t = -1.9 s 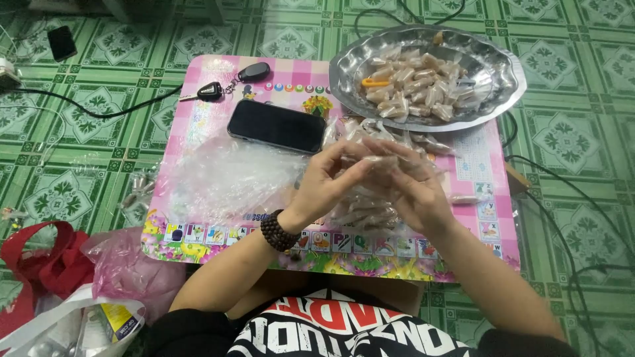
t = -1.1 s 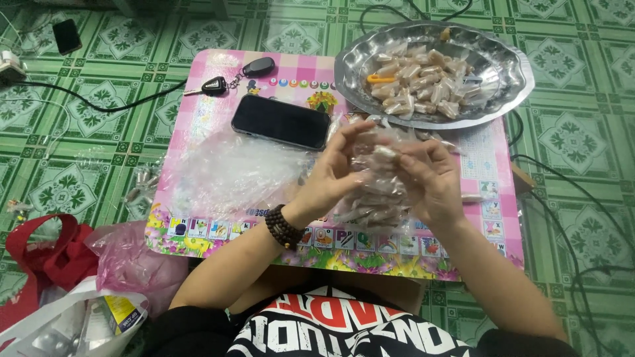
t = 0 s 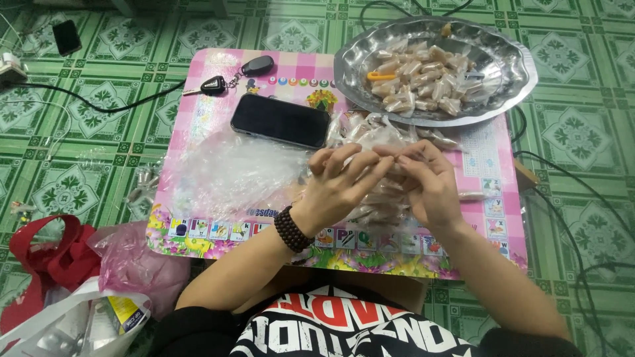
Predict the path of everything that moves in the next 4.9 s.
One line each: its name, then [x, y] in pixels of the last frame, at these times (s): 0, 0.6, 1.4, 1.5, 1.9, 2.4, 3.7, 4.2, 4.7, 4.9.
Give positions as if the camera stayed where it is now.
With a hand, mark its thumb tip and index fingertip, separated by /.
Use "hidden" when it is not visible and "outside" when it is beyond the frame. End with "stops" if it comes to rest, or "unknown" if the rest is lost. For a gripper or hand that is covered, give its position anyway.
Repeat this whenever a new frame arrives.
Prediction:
tan candy in clear wrapper: [391, 159] [389, 153] [389, 154] [389, 156] [380, 157] [392, 164] [395, 166] [391, 177] [389, 170] [394, 172]
left hand: [379, 169]/[391, 162] [374, 157]/[382, 144] [374, 159]/[383, 133] [374, 163]/[384, 136] [362, 155]/[385, 138] [381, 174]/[390, 152] [378, 171]/[389, 153] [372, 177]/[384, 184] [371, 166]/[368, 192] [380, 176]/[376, 183]
right hand: [403, 156]/[400, 158] [394, 166]/[388, 140] [395, 169]/[396, 144] [395, 164]/[392, 145] [405, 162]/[395, 150] [410, 152]/[392, 155] [410, 144]/[396, 173] [416, 160]/[397, 172] [406, 171]/[394, 157] [420, 159]/[403, 174]

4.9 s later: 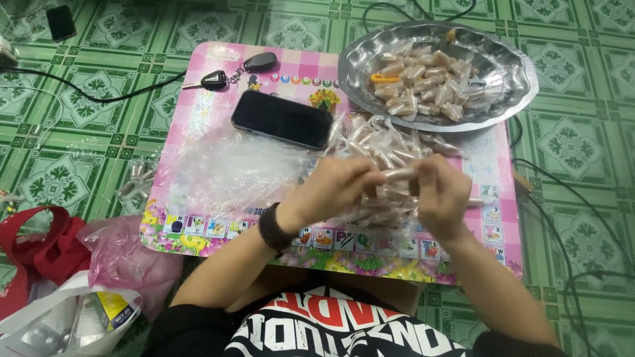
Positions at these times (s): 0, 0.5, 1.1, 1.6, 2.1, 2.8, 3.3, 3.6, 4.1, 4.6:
tan candy in clear wrapper: [398, 175] [398, 164] [405, 169] [391, 174] [395, 157] hidden hidden hidden hidden hidden
tan candy piece: hidden hidden hidden hidden hidden hidden hidden hidden [430, 75] [398, 109]
left hand: [384, 178]/[379, 184] [378, 165]/[393, 150] [381, 174]/[405, 160] [372, 167]/[385, 172] [376, 165]/[386, 143] [365, 156]/[383, 126] [247, 146]/[250, 126] [223, 90]/[216, 69] [268, 115]/[260, 107] [391, 129]/[387, 99]
right hand: [425, 162]/[405, 176] [418, 150]/[398, 175] [425, 147]/[408, 189] [404, 177]/[396, 159] [442, 141]/[411, 172] [435, 134]/[414, 145] [507, 94]/[495, 98] [439, 81]/[455, 67] [424, 95]/[430, 80] [398, 131]/[463, 90]

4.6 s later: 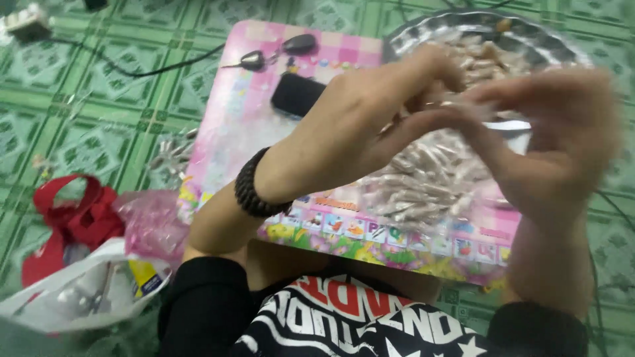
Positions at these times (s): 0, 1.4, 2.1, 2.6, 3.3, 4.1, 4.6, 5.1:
tan candy piece: [458, 103] [500, 148] [447, 126] [481, 115] [483, 107] [469, 101] [477, 99] [484, 90]
clear plastic wrapper sheet: hidden [374, 122] [442, 105] [482, 84] [482, 74] [475, 72] [488, 73] [514, 77]
left hand: [455, 122]/[456, 92] [356, 148]/[342, 131] [432, 133]/[454, 96] [451, 126]/[456, 45] [458, 117]/[456, 10] [450, 103]/[431, 14] [457, 90]/[462, 86] [455, 80]/[473, 65]
right hand: [449, 126]/[528, 87] [512, 163]/[526, 131] [440, 175]/[442, 157] [469, 143]/[513, 112] [491, 115]/[536, 61] [483, 109]/[498, 98] [495, 91]/[489, 85] [488, 111]/[496, 78]

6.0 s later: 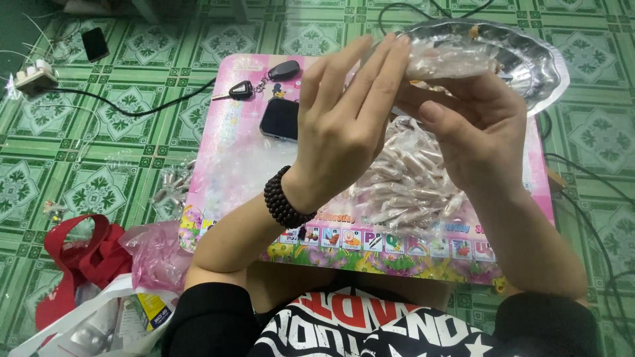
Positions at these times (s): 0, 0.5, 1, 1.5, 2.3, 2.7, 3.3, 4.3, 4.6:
tan candy piece: [421, 69] [428, 91] [411, 147] [424, 133] [414, 133] [428, 113] [418, 120] hidden hidden
clear plastic wrapper sheet: [446, 60] [457, 80] hidden hidden hidden hidden hidden hidden hidden
left hand: [396, 79]/[402, 45] [408, 96]/[418, 61] [400, 124]/[436, 123] [418, 145]/[423, 127] [391, 122]/[400, 162] [420, 125]/[404, 110] [420, 140]/[406, 100] [411, 265]/[410, 272] [410, 279]/[421, 276]
right hand: [425, 119]/[434, 72] [446, 98]/[433, 72] [428, 148]/[424, 136] [437, 123]/[429, 117] [443, 130]/[431, 134] [452, 96]/[451, 135] [441, 105]/[444, 142] [443, 311]/[424, 270] [443, 315]/[424, 275]

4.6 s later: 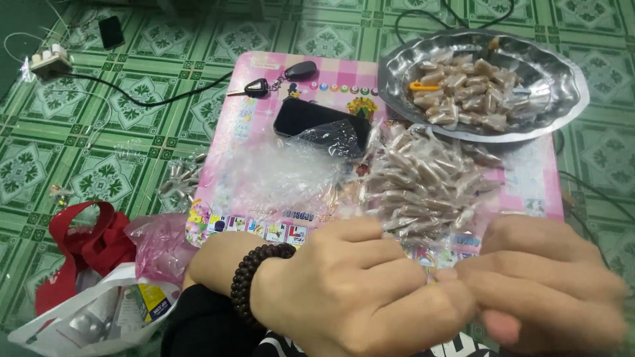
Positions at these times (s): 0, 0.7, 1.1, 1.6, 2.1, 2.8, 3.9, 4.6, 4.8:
tan candy piece: hidden hidden hidden hidden [469, 144] [441, 121] [460, 127] [437, 123] hidden
left hand: [448, 289]/[460, 287] [427, 352]/[449, 293] [423, 337]/[472, 275] outside/[459, 262] [483, 189]/[449, 139] [467, 162]/[436, 88] [449, 146]/[459, 120] [420, 132]/[425, 131] [338, 122]/[338, 102]
right hand: [478, 329]/[453, 285] [464, 322]/[446, 282] [470, 311]/[447, 271] [476, 310]/[454, 269] [485, 137]/[474, 176] [465, 110]/[444, 131] [472, 113]/[464, 157] [450, 105]/[445, 126] [419, 100]/[437, 126]

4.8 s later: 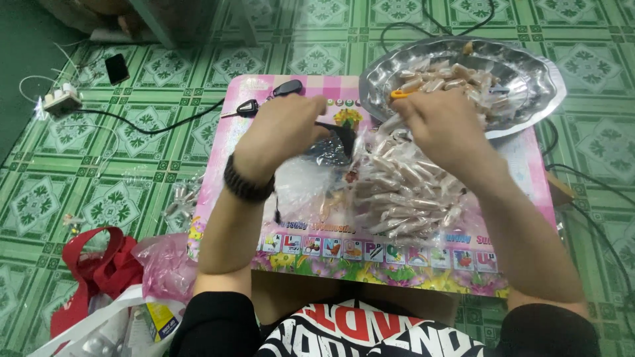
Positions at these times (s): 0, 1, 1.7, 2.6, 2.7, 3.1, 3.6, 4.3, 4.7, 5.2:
tan candy piece: hidden [352, 125] hidden hidden hidden hidden [417, 111] [423, 107] [419, 110] [420, 112]
clear plastic wrapper sheet: hidden [393, 117] [441, 75] [428, 86] [427, 84] [429, 79] [451, 84] [446, 77] [444, 75] [439, 76]
left hand: [324, 132]/[322, 114] [374, 136]/[377, 131] [375, 88]/[362, 31] [366, 119]/[395, 45] [366, 117]/[399, 56] [369, 97]/[387, 43] [399, 136]/[404, 67] [397, 124]/[388, 58] [402, 130]/[394, 56] [399, 132]/[392, 51]
right hand: [395, 105]/[417, 128] [407, 118]/[407, 107] [455, 83]/[442, 93] [426, 128]/[425, 122] [426, 127]/[431, 116] [494, 66]/[489, 54] [405, 112]/[425, 104] [421, 112]/[442, 104] [439, 122]/[446, 116] [437, 126]/[443, 109]

